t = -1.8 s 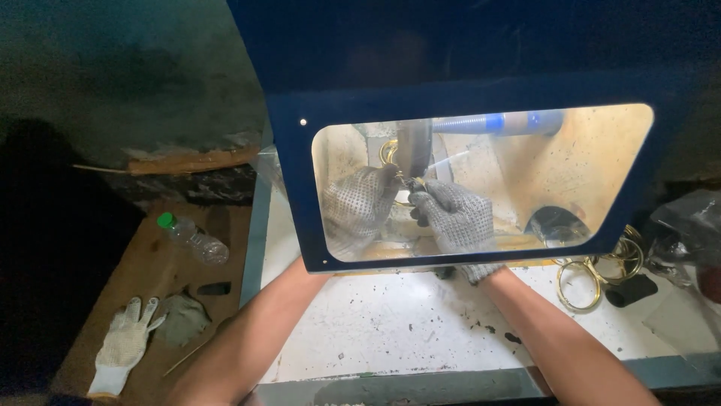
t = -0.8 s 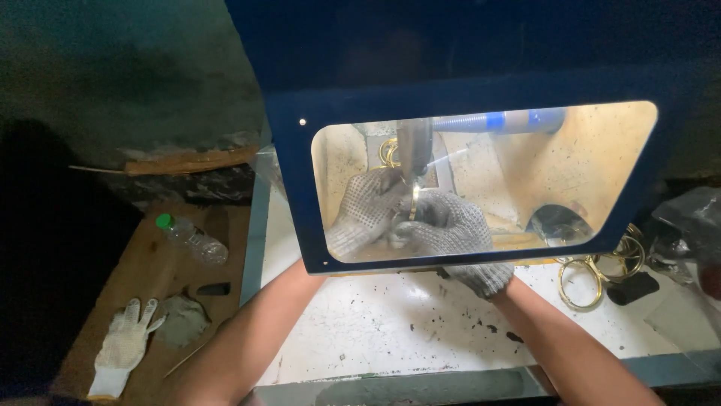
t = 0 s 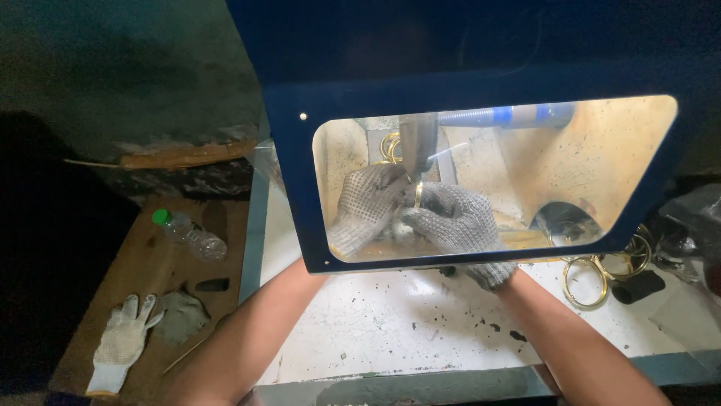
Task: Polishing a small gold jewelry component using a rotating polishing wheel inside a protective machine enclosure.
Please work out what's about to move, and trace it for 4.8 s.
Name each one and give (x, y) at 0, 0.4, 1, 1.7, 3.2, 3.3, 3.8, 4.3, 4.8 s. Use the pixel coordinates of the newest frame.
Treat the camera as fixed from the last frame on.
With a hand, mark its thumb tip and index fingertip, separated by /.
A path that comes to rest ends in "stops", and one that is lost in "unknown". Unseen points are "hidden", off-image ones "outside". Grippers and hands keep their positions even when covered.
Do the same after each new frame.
gold bangle: (418, 196) (419, 193) (415, 192) (411, 203) (420, 202) (422, 201) (419, 193) (406, 188) (406, 197)
left hand: (413, 177)/(411, 169) (411, 178)/(408, 170) (410, 173)/(401, 168) (405, 180)/(401, 165) (406, 181)/(399, 172) (412, 181)/(406, 170) (401, 178)/(402, 168) (395, 171)/(393, 169) (408, 174)/(397, 152)
right hand: (404, 206)/(409, 196) (407, 203)/(409, 200) (404, 204)/(407, 201) (413, 242)/(396, 223) (412, 219)/(404, 208) (406, 206)/(410, 202) (401, 200)/(407, 194) (394, 204)/(396, 195) (424, 211)/(405, 213)

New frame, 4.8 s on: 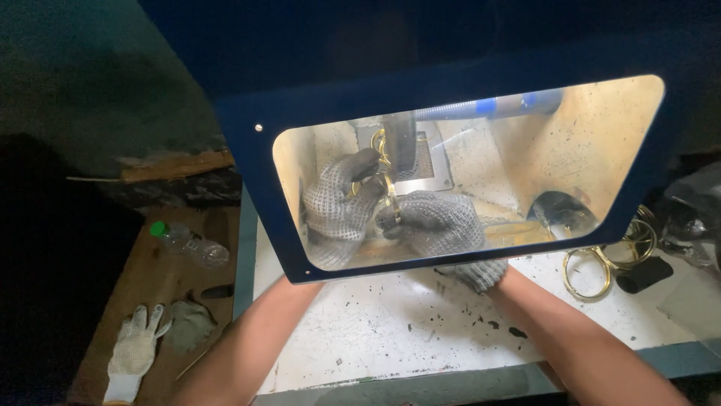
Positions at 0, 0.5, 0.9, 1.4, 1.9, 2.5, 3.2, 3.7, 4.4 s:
gold bangle: (391, 197) (401, 204) (402, 202) (403, 199) (408, 197) stops
left hand: (387, 175)/(375, 152) (395, 174)/(381, 160) (396, 170)/(381, 161) (391, 170)/(373, 165) (340, 180)/(330, 177) (348, 198)/(338, 195) (351, 209)/(341, 206) (345, 214)/(334, 210) (347, 214)/(336, 211)
right hand: (413, 210)/(395, 212) (383, 222)/(384, 204) (387, 213)/(387, 197) (382, 208)/(387, 197) (387, 207)/(393, 195) (391, 209)/(394, 198) stops

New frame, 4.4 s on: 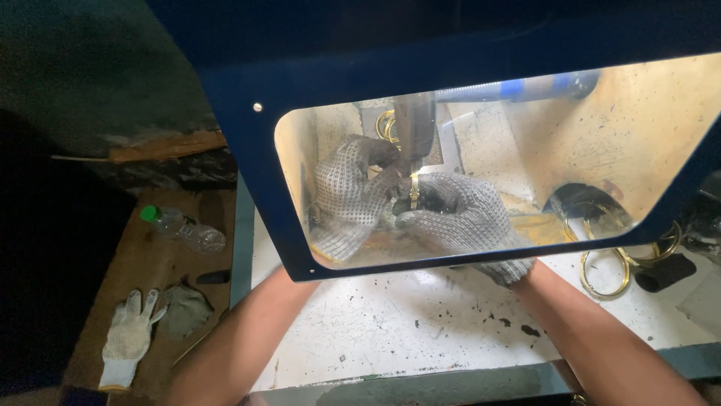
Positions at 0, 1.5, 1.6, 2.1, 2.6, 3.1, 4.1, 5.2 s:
gold bangle: (415, 191) (414, 193) (413, 193) (412, 194) (407, 192) (466, 225) hidden hidden
green polishing compound lump: hidden hidden hidden hidden hidden (448, 272) (448, 276) (404, 178)
left hand: (346, 202)/(335, 198) (340, 204)/(329, 202) (339, 205)/(328, 203) (338, 181)/(323, 179) (378, 174)/(361, 171) (427, 193)/(409, 176) (372, 190)/(368, 187) (380, 186)/(365, 198)
right hand: (396, 204)/(402, 186) (392, 210)/(394, 189) (392, 213)/(394, 192) (389, 214)/(391, 192) (388, 212)/(391, 190) (461, 250)/(456, 242) (435, 259)/(443, 259) (400, 175)/(434, 131)

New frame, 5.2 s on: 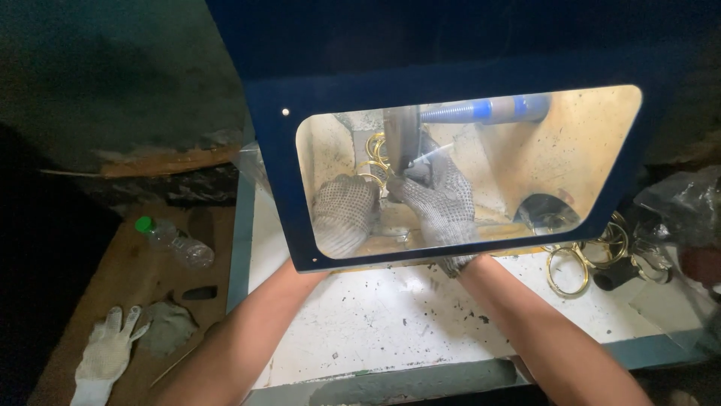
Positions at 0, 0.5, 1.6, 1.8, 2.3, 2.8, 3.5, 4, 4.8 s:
gold bangle: (367, 187) (367, 187) (380, 178) (389, 197) (394, 194) (405, 182) (386, 176) (391, 185) (382, 176)
green polishing compound lump: (395, 184) (394, 186) (389, 282) (379, 274) stops
left hand: (372, 197)/(358, 209) (363, 207)/(360, 204) (378, 198)/(382, 193) (384, 191)/(393, 180) (398, 175)/(396, 164) (400, 175)/(398, 159) (387, 176)/(380, 159) (395, 182)/(386, 161) (397, 161)/(384, 149)
right hand: (393, 179)/(421, 145) (379, 171)/(419, 133) (386, 260)/(386, 242) (399, 221)/(400, 212) (405, 186)/(403, 188) (388, 181)/(395, 171) (385, 178)/(381, 184) (377, 190)/(378, 182) (386, 179)/(387, 174)

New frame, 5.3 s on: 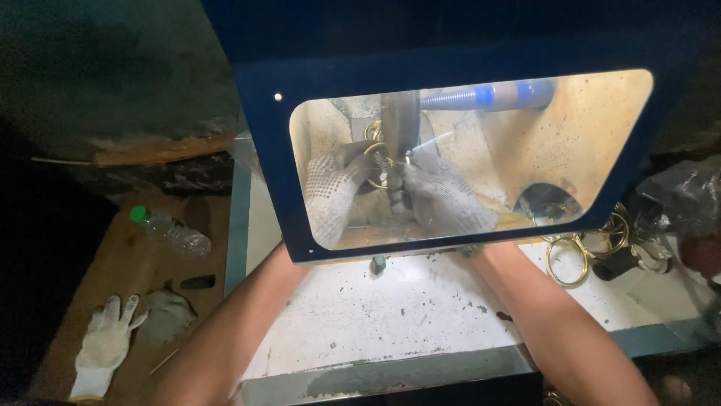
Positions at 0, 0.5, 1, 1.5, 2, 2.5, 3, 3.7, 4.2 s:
gold bangle: (384, 166) (390, 174) (395, 180) (394, 173) (386, 169) (380, 164) (380, 163) (384, 171) (389, 183)
left hand: (382, 164)/(377, 149) (388, 163)/(377, 152) (376, 159)/(369, 142) (388, 163)/(384, 149) (366, 161)/(379, 147) (335, 164)/(375, 147) (383, 153)/(382, 139) (358, 166)/(375, 164) (383, 171)/(384, 162)
right hand: (387, 168)/(389, 169) (401, 178)/(395, 176) (408, 174)/(403, 170) (411, 170)/(404, 169) (404, 167)/(396, 163) (392, 164)/(389, 163) (392, 160)/(384, 167) (378, 184)/(382, 182) (401, 165)/(418, 153)

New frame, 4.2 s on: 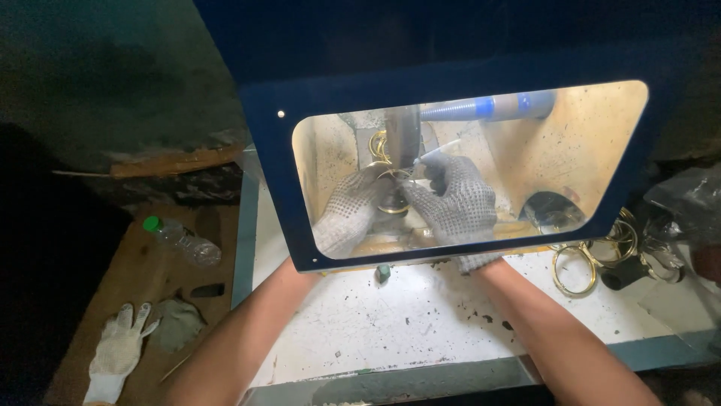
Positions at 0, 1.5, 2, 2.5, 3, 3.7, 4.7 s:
gold bangle: (393, 191) (394, 183) (402, 189) (399, 183) (387, 175) (401, 186) (387, 175)
left hand: (387, 179)/(388, 170) (384, 171)/(379, 158) (397, 174)/(392, 157) (391, 173)/(388, 157) (383, 173)/(383, 158) (394, 175)/(389, 161) (386, 173)/(380, 158)
right hand: (404, 172)/(421, 161) (393, 182)/(394, 178) (402, 178)/(396, 177) (414, 171)/(408, 172) (403, 171)/(403, 171) (410, 176)/(403, 180) (397, 169)/(400, 174)

